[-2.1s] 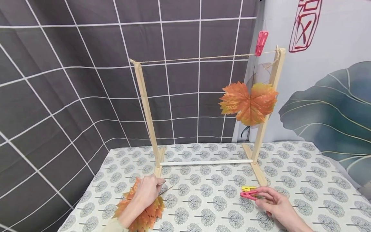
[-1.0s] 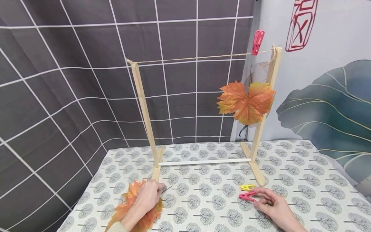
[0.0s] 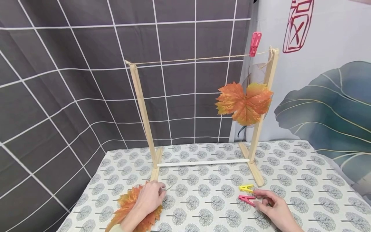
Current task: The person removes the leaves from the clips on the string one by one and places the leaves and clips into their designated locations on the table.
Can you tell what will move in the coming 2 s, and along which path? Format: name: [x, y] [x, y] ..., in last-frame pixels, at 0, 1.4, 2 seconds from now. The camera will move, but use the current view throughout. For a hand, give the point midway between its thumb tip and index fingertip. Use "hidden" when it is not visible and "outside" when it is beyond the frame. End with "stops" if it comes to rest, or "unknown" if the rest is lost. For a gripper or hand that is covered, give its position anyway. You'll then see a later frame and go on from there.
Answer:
left hand: [167, 191] [224, 115] [232, 99]
right hand: [256, 198] [264, 121] [275, 78]

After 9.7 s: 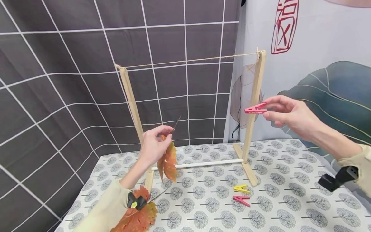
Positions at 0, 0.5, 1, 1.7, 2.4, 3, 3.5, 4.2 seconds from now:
orange-yellow maple leaf: [168, 160] [157, 175] [142, 192] [130, 208] [130, 216] stops
pink clothespin: [256, 110] [259, 126] [256, 142] [253, 161] [250, 178] [247, 195] [246, 201] [245, 206]
left hand: [174, 134] [165, 146] [158, 160] [150, 175] [148, 186] [148, 191] [149, 195] [151, 197]
right hand: [267, 110] [270, 128] [266, 145] [264, 163] [260, 178] [256, 195] [254, 203] [252, 208]

